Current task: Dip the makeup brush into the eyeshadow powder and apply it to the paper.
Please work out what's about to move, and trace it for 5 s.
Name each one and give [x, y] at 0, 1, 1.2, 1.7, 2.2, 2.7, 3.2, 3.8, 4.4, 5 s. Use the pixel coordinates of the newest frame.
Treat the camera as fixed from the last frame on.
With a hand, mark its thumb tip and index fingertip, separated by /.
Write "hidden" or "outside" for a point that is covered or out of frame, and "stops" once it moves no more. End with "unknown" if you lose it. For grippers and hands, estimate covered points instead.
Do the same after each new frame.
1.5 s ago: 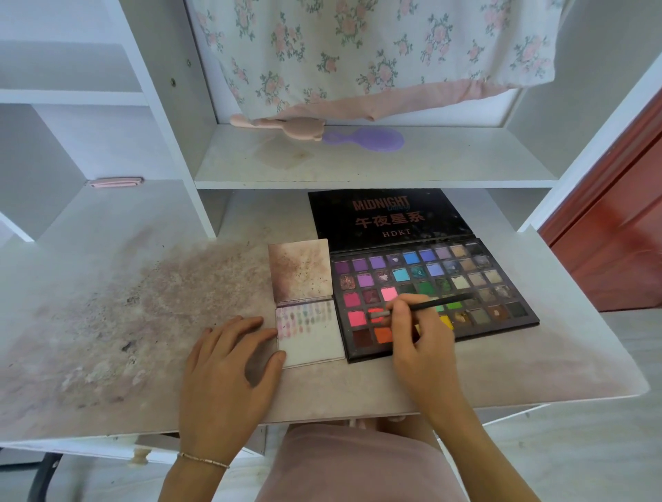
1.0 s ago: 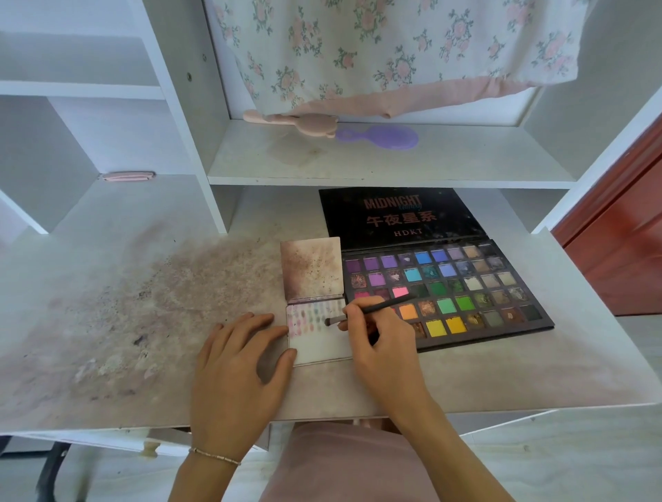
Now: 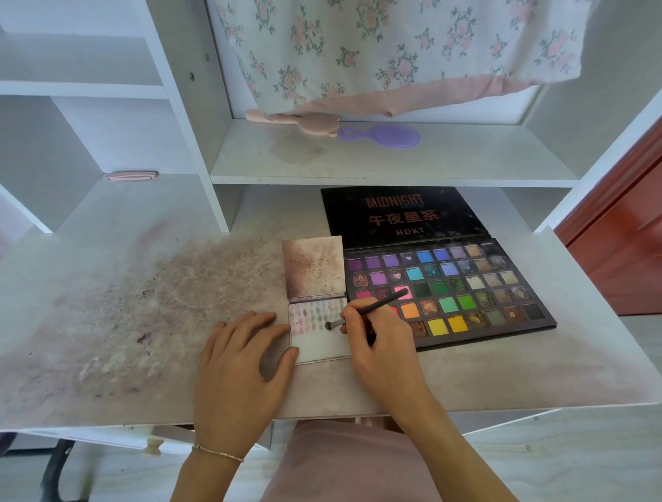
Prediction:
black makeup brush: [367, 308] [505, 304] [551, 299] [540, 290] [540, 291] [512, 296] [383, 305] [374, 309] [373, 308] [395, 309]
right hand: [342, 310]/[337, 311] [470, 294]/[461, 291] [518, 291]/[508, 288] [507, 288]/[500, 291] [506, 290]/[501, 291] [472, 290]/[466, 297] [353, 306]/[352, 312] [348, 311]/[349, 317] [347, 312]/[346, 313] [366, 309]/[362, 315]

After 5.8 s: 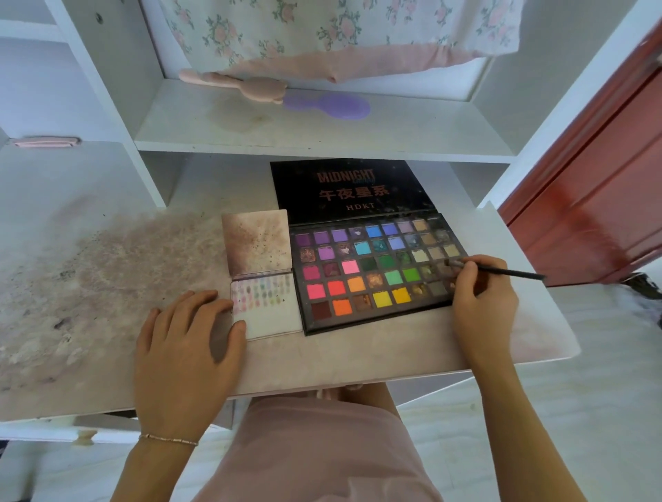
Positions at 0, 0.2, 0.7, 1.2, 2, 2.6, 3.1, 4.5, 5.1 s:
black makeup brush: [494, 270] [488, 269] [492, 271] [371, 284] [328, 287] [328, 287] [352, 281] [507, 270] [460, 275]
right hand: [469, 262]/[462, 262] [462, 263]/[455, 266] [464, 264]/[456, 263] [340, 284]/[334, 287] [300, 289]/[297, 293] [300, 290]/[297, 294] [322, 280]/[314, 283] [485, 261]/[478, 260] [428, 267]/[423, 267]

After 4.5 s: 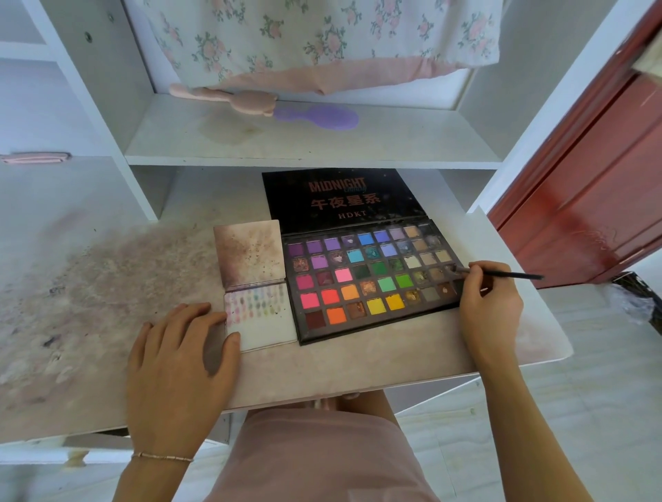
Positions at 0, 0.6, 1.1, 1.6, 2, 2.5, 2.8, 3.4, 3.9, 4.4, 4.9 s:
black makeup brush: [498, 273] [452, 280] [335, 290] [324, 294] [324, 296] [324, 294] [355, 291] [374, 315] [370, 318] [368, 319] [309, 319]
right hand: [476, 266]/[469, 264] [420, 273]/[414, 273] [306, 291]/[299, 300] [296, 296]/[292, 307] [296, 297]/[291, 304] [296, 295]/[291, 301] [322, 287]/[313, 285] [343, 312]/[333, 308] [339, 322]/[329, 319] [339, 322]/[329, 321] [282, 318]/[271, 317]

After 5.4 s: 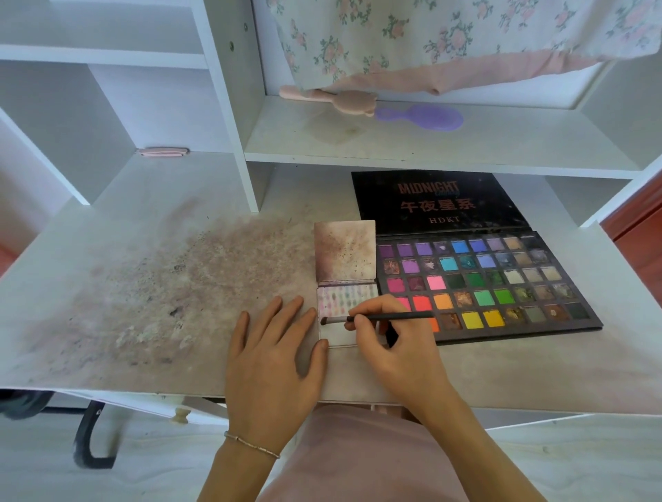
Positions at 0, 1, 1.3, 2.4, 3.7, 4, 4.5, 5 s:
black makeup brush: [380, 316] [374, 317] [374, 318] [496, 309] [426, 317] [383, 309] stops
right hand: [353, 318]/[349, 318] [351, 320]/[344, 318] [350, 321]/[343, 320] [462, 312]/[453, 313] [392, 319]/[388, 316] [356, 313]/[352, 313] [355, 318]/[348, 316] [354, 316]/[347, 313]

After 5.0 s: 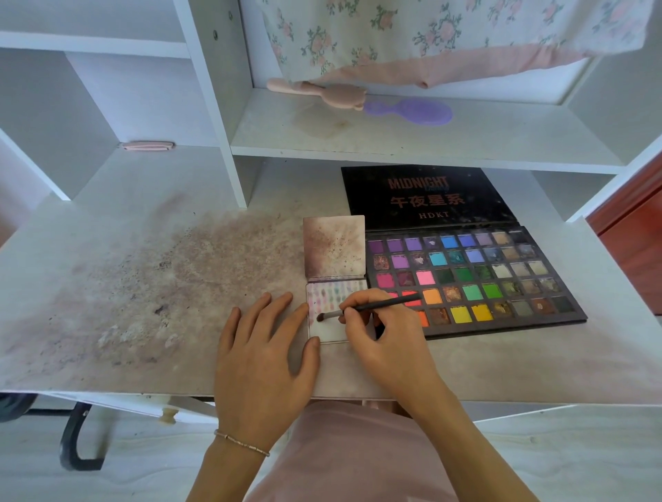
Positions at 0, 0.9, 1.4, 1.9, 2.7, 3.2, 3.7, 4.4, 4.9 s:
black makeup brush: [369, 305] [484, 307] [512, 324] [508, 326] [486, 324] [384, 310] [378, 313] [378, 312] [423, 305]
right hand: [343, 312]/[336, 309] [447, 296]/[436, 298] [466, 312]/[465, 309] [458, 318]/[460, 318] [444, 318]/[441, 316] [350, 312]/[350, 312] [348, 316]/[346, 313] [348, 316]/[346, 312] [387, 298]/[380, 287]

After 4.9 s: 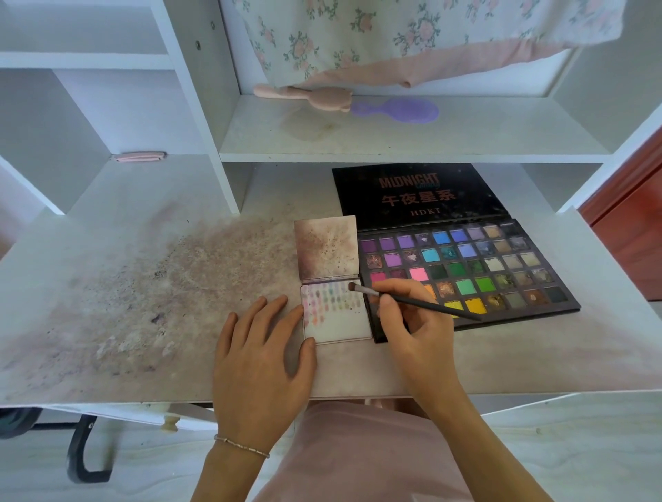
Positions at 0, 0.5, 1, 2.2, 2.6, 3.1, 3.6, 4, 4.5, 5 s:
black makeup brush: [414, 301] [527, 298] [523, 301] [432, 301] [378, 302] [375, 306] [376, 305] [397, 306] [505, 303] [553, 296]
right hand: [379, 296]/[371, 285] [494, 294]/[480, 291] [488, 304]/[478, 304] [399, 302]/[389, 306] [348, 308]/[344, 307] [347, 311]/[341, 306] [347, 310]/[343, 309] [368, 306]/[360, 304] [464, 297]/[457, 289] [507, 293]/[504, 293]

